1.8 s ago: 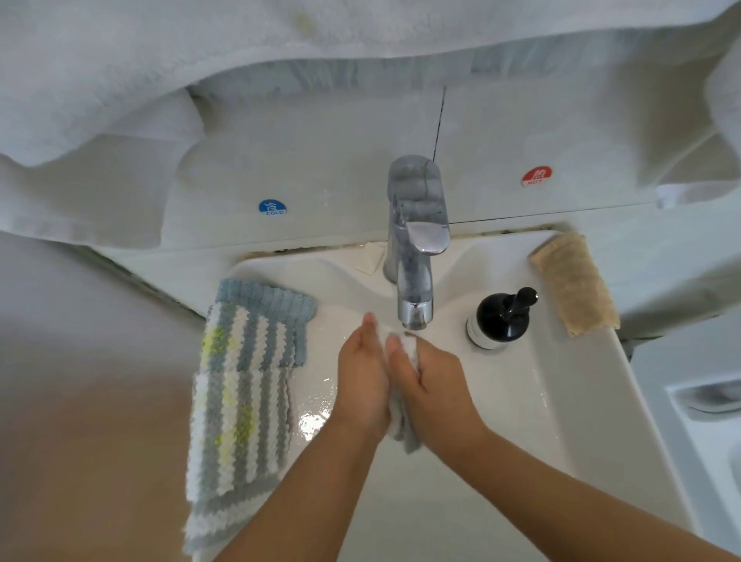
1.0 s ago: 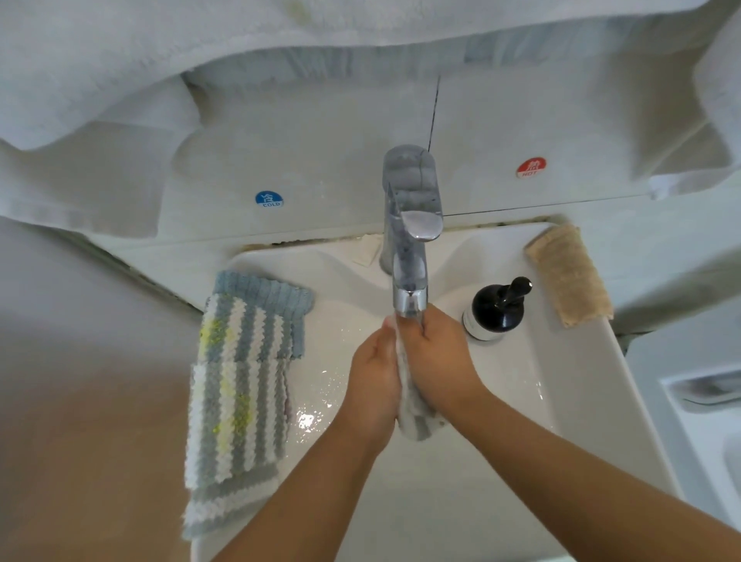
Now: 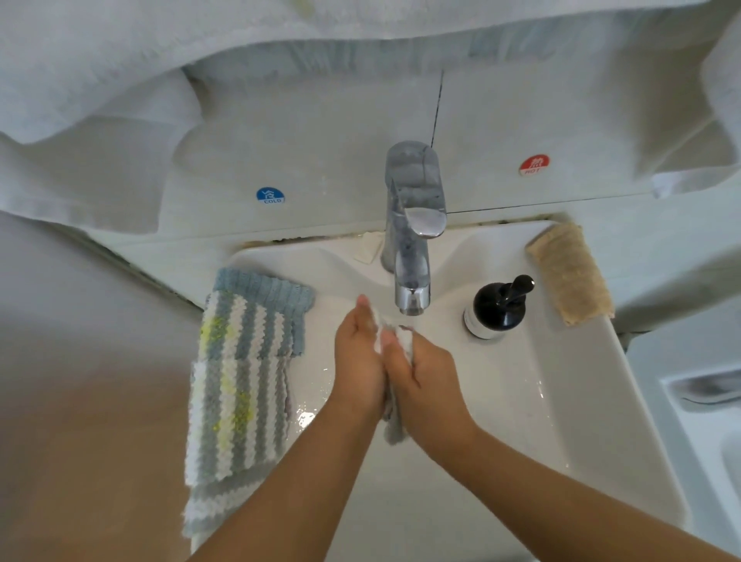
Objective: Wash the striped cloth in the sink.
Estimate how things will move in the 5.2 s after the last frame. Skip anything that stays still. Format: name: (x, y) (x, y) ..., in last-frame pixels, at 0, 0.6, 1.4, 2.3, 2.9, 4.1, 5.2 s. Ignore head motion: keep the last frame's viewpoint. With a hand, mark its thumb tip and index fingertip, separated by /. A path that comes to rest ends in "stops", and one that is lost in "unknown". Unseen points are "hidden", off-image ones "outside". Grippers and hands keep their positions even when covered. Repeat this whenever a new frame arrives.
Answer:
gray and white striped cloth: (393, 377) (390, 388) (380, 376) (399, 371) (393, 384) (401, 372) (418, 382)
left hand: (369, 294)/(397, 324) (361, 302)/(391, 328) (358, 344)/(368, 297) (360, 309)/(359, 350) (366, 301)/(395, 331) (368, 288)/(392, 324) (397, 315)/(419, 349)
right hand: (385, 330)/(384, 365) (379, 344)/(389, 387) (381, 349)/(375, 373) (441, 303)/(442, 336) (392, 321)/(393, 361) (402, 316)/(399, 354) (413, 309)/(413, 341)

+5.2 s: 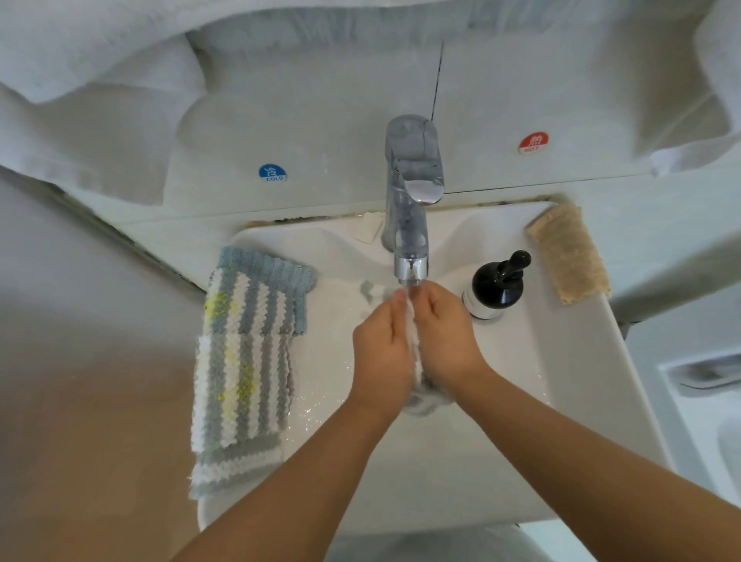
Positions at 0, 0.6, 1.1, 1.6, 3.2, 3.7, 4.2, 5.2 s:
gray and white striped cloth: (417, 353) (422, 347) (399, 366) (380, 335) (418, 351) (405, 351) (399, 346) (399, 350)
left hand: (396, 289)/(417, 323) (400, 285)/(422, 318) (369, 276)/(386, 317) (372, 307)/(380, 297) (397, 288)/(423, 313) (389, 281)/(408, 300) (377, 269)/(402, 296) (378, 277)/(400, 292)
right hand: (412, 284)/(412, 314) (415, 280)/(416, 314) (398, 314)/(407, 356) (440, 319)/(438, 298) (416, 280)/(411, 315) (403, 292)/(398, 320) (401, 291)/(392, 318) (395, 298)/(388, 330)

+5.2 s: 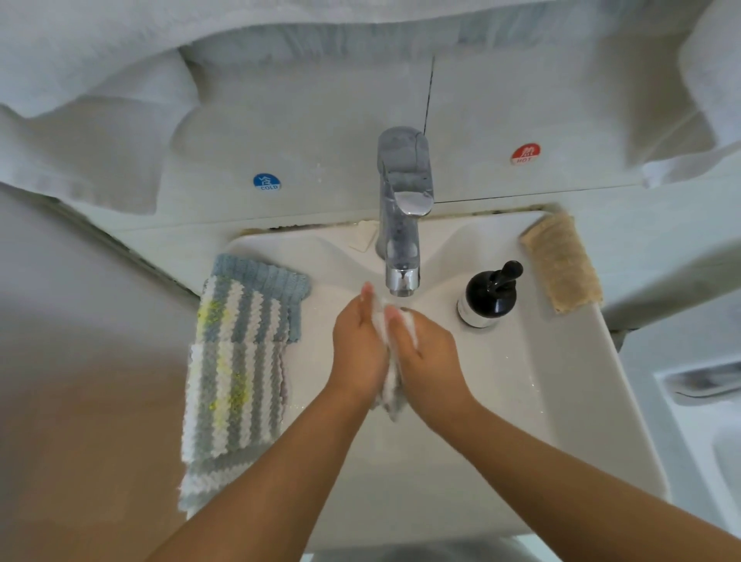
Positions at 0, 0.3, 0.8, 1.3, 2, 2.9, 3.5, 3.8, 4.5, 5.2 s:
gray and white striped cloth: (391, 359) (391, 360) (398, 361) (364, 366) (387, 361) (390, 359) (415, 392) (420, 392) (398, 389) (396, 385)
chrome faucet lever: (408, 174) (408, 174) (408, 174) (408, 174) (408, 158) stops
left hand: (371, 285)/(393, 301) (366, 286)/(389, 304) (385, 315)/(384, 323) (365, 365)/(378, 312) (386, 371)/(394, 302) (379, 315)/(354, 350) (395, 300)/(406, 334) (393, 306)/(407, 340) (379, 288)/(401, 324) (369, 284)/(399, 319)
right hand: (388, 307)/(380, 340) (386, 306)/(380, 347) (440, 303)/(441, 351) (470, 292)/(449, 292) (418, 161)/(397, 198) (416, 303)/(397, 321) (414, 294)/(402, 330) (408, 291)/(408, 324) (393, 293)/(391, 342) (391, 299)/(391, 338)

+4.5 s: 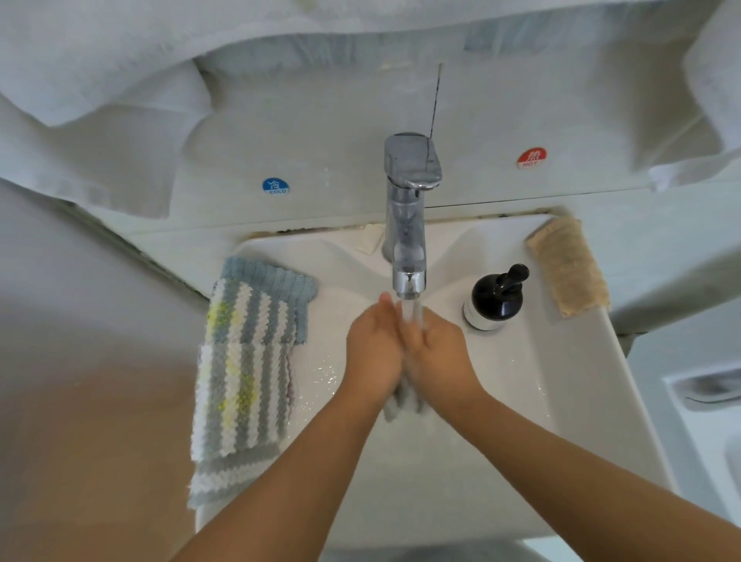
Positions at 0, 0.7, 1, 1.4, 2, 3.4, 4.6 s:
gray and white striped cloth: (404, 392) (403, 387) (402, 383) (423, 376) (424, 373) (406, 347) (409, 383)
left hand: (385, 291)/(407, 327) (376, 287)/(406, 322) (377, 286)/(405, 315) (407, 294)/(419, 330) (409, 293)/(423, 328) (367, 302)/(379, 319) (387, 297)/(402, 327)
right hand: (399, 296)/(397, 345) (397, 302)/(397, 341) (401, 296)/(396, 337) (422, 279)/(416, 318) (421, 279)/(415, 316) (426, 304)/(448, 334) (401, 298)/(419, 339)

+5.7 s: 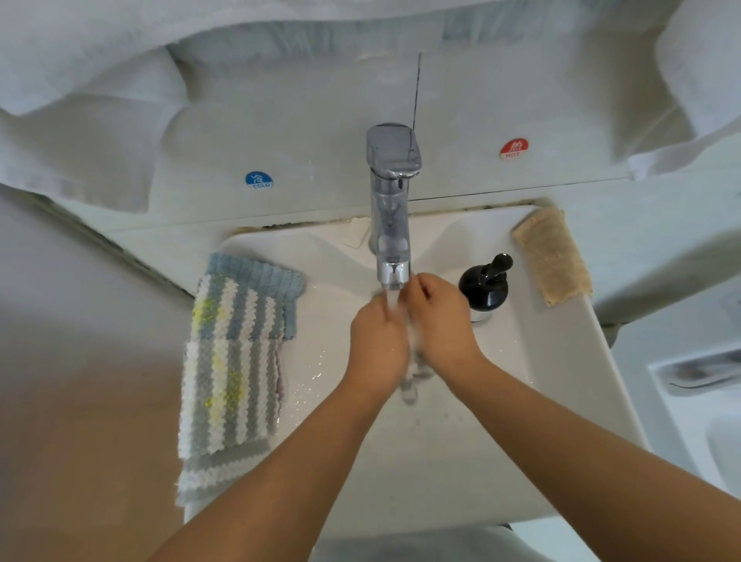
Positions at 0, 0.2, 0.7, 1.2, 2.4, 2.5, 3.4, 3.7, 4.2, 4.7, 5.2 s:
gray and white striped cloth: (413, 362) (397, 374) (388, 339) (381, 349) (390, 363) (406, 361) (394, 357) (394, 358) (385, 367) (402, 360) (374, 337)
left hand: (392, 280)/(407, 309) (370, 279)/(393, 305) (395, 307)/(394, 294) (383, 326)/(397, 316) (370, 284)/(393, 318) (387, 293)/(405, 327) (376, 293)/(402, 320) (379, 292)/(402, 318) (364, 279)/(394, 308) (384, 289)/(407, 325) (375, 341)/(385, 326)
right hand: (405, 277)/(416, 307) (385, 294)/(404, 332) (398, 304)/(406, 343) (391, 294)/(375, 320) (390, 295)/(391, 331) (406, 279)/(402, 310) (393, 287)/(396, 316) (391, 285)/(395, 312) (372, 290)/(379, 326) (402, 283)/(401, 315) (404, 310)/(393, 300)

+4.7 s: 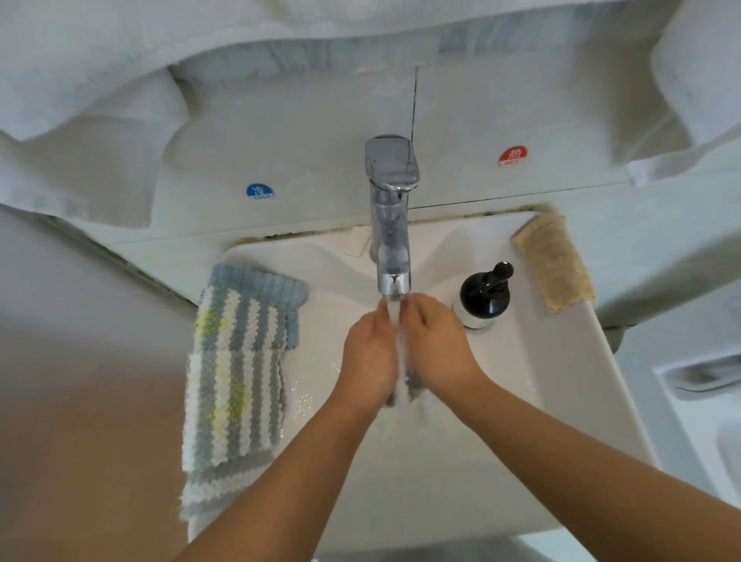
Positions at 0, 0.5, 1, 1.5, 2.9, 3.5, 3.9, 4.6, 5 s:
gray and white striped cloth: (404, 371) (376, 347) (391, 351) (398, 343) (402, 370) (404, 370) (405, 376) (376, 341) (380, 356)
left hand: (385, 299)/(408, 335) (376, 352)/(387, 336) (370, 322)/(380, 345) (357, 309)/(378, 325) (379, 290)/(395, 322) (377, 289)/(397, 318) (380, 296)/(398, 324) (355, 290)/(367, 320) (378, 297)/(378, 327)
right hand: (403, 293)/(402, 326) (405, 320)/(394, 310) (391, 295)/(374, 300) (420, 297)/(445, 328) (396, 291)/(405, 324) (395, 292)/(404, 324) (400, 295)/(408, 323) (412, 324)/(413, 333) (395, 310)/(408, 337)

